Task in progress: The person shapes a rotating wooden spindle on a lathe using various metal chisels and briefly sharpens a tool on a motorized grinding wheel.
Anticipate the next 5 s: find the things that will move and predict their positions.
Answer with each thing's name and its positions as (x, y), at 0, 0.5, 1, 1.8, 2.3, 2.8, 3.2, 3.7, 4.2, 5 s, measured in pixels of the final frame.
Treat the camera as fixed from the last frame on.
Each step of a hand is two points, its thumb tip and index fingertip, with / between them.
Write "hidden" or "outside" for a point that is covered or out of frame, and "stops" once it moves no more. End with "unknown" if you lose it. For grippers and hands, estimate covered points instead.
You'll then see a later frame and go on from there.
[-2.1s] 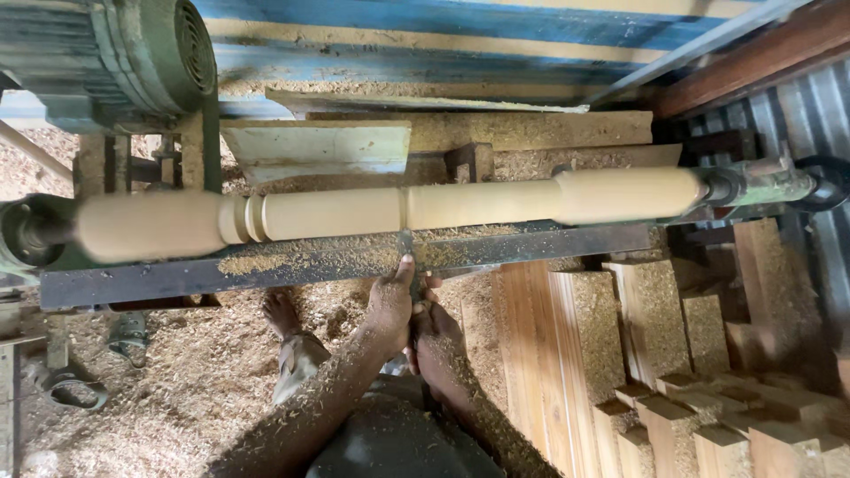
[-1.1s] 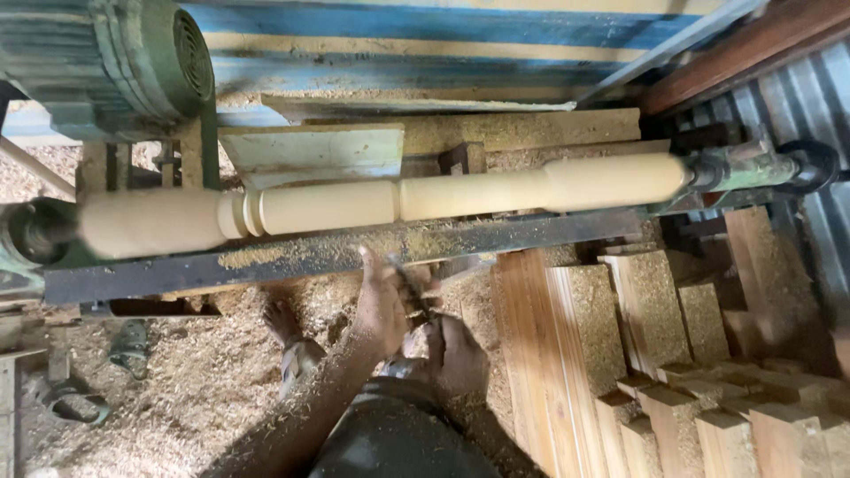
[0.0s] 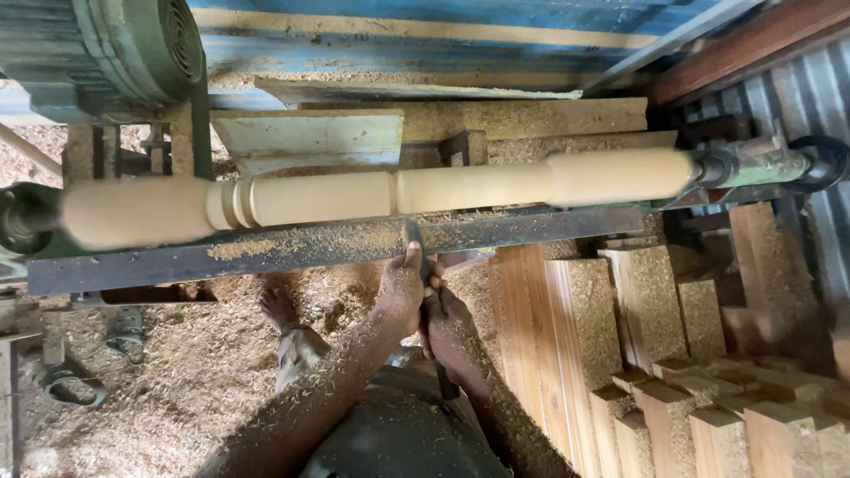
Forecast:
metal turning chisel with dark handle: (426, 287) (427, 288) (438, 284) (428, 281) (438, 282) (424, 281) (426, 281) (431, 285) (431, 284) (390, 309)
left hand: (413, 244)/(433, 263) (418, 247)/(437, 266) (422, 247)/(438, 260) (424, 245)/(439, 261) (425, 252)/(436, 252) (423, 249)/(436, 260) (423, 242)/(437, 258) (417, 255)/(435, 254) (417, 250)/(432, 255) (368, 269)/(388, 268)
right hand: (429, 286)/(416, 284) (424, 294)/(414, 290) (439, 294)/(431, 277) (443, 275)/(433, 266) (437, 287)/(437, 279) (433, 278)/(426, 257) (423, 298)/(412, 289) (437, 296)/(421, 298) (432, 292)/(420, 291) (402, 308)/(391, 302)

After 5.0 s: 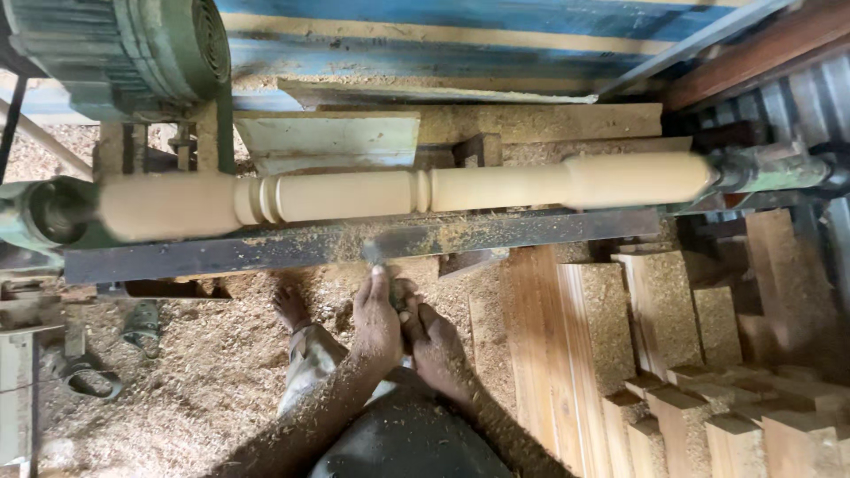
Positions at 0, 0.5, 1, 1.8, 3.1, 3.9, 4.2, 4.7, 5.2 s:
metal turning chisel with dark handle: (400, 311) (410, 294) (409, 289) (412, 292) (398, 291) (414, 292) (416, 292) (403, 292) (394, 292)
left hand: (379, 269)/(399, 270) (402, 248)/(415, 266) (400, 247)/(415, 273) (404, 251)/(420, 273) (403, 252)/(416, 274) (402, 252)/(418, 264) (397, 251)/(418, 268) (400, 254)/(416, 276) (403, 254)/(409, 274)
right hand: (411, 310)/(399, 304) (414, 297)/(399, 294) (411, 290)/(394, 302) (414, 294)/(397, 299) (400, 312)/(386, 311) (416, 294)/(399, 297) (421, 293)/(405, 308) (408, 314)/(399, 311) (416, 297)/(408, 293)

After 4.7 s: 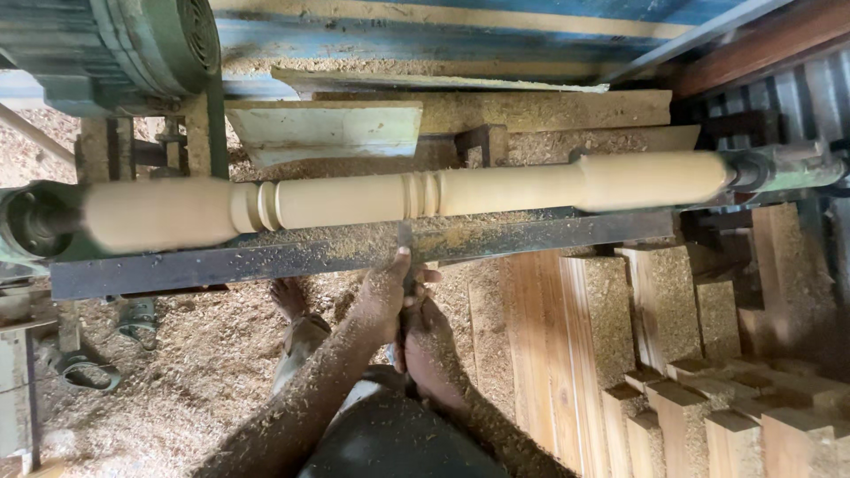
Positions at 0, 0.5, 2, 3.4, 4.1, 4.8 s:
metal turning chisel with dark handle: (408, 289) (399, 291) (415, 283) (417, 285) (418, 284) (432, 286)
left hand: (404, 252)/(421, 274) (408, 253)/(414, 273) (406, 250)/(424, 266) (409, 256)/(423, 269) (414, 254)/(433, 279) (423, 250)/(438, 269)
right hand: (412, 311)/(403, 307) (421, 295)/(413, 293) (418, 307)/(410, 297) (422, 297)/(407, 305) (425, 303)/(413, 288) (434, 289)/(419, 295)

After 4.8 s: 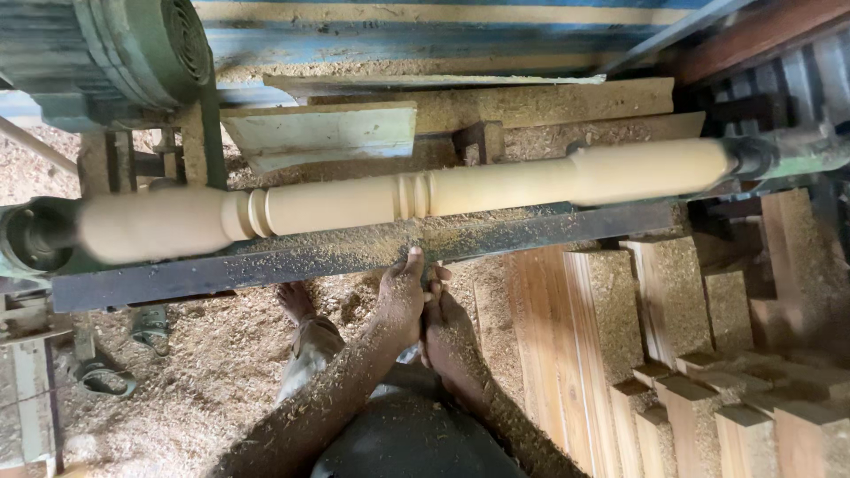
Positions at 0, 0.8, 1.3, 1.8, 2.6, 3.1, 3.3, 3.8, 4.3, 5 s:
metal turning chisel with dark handle: (425, 287) (432, 285) (442, 286) (539, 290) (570, 272) (570, 266) (568, 265) (562, 266) (577, 272) (553, 266)
left hand: (414, 251)/(431, 270) (421, 249)/(439, 264) (429, 246)/(451, 268) (442, 309)/(465, 323) (562, 231)/(573, 245) stops
right hand: (426, 290)/(413, 297) (435, 289)/(420, 298) (446, 290)/(434, 295) (539, 318)/(548, 301) (574, 274)/(559, 281) (572, 271)/(554, 268) (572, 273)/(554, 273) (562, 278)/(547, 280) (583, 267)/(572, 285) (550, 283)/(534, 288)

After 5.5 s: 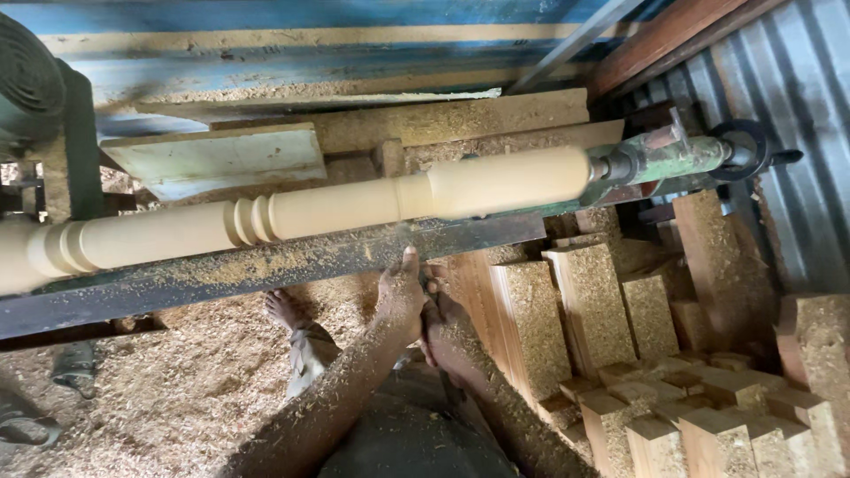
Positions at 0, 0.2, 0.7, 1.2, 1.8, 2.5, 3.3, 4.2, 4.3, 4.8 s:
right hand: (427, 300)/(418, 310) (433, 300)/(424, 311) (429, 295)/(422, 315) (432, 308)/(418, 301) (427, 303)/(414, 311) (425, 302)/(414, 304) (429, 302)/(416, 303) (428, 303)/(416, 315) (436, 306)/(420, 304) (444, 308)/(430, 296)

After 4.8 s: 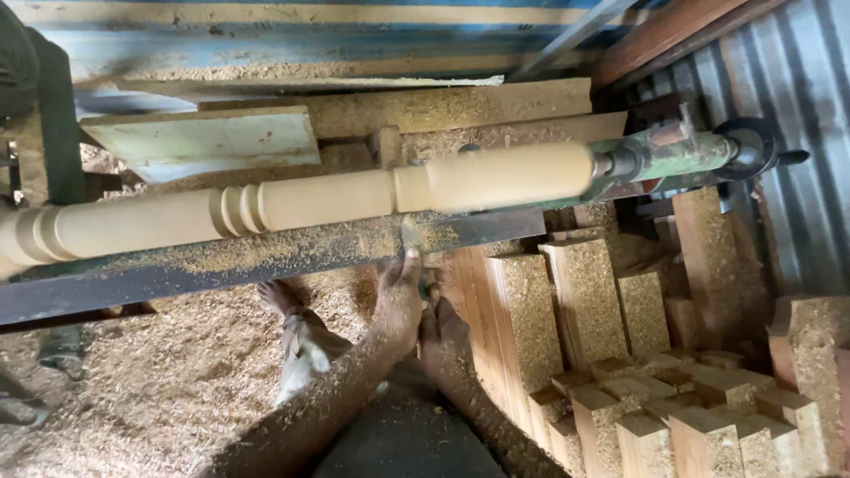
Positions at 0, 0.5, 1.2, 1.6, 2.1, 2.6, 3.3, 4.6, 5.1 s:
metal turning chisel with dark handle: (425, 292) (427, 289) (429, 288) (432, 289) (444, 293) (429, 288) (427, 297) (412, 293) (422, 294)
right hand: (440, 306)/(426, 294) (444, 305)/(429, 302) (442, 299)/(433, 289) (438, 296)/(421, 297) (439, 285)/(436, 304) (432, 294)/(421, 312) (428, 297)/(422, 296) (430, 305)/(421, 290) (436, 317)/(427, 300)

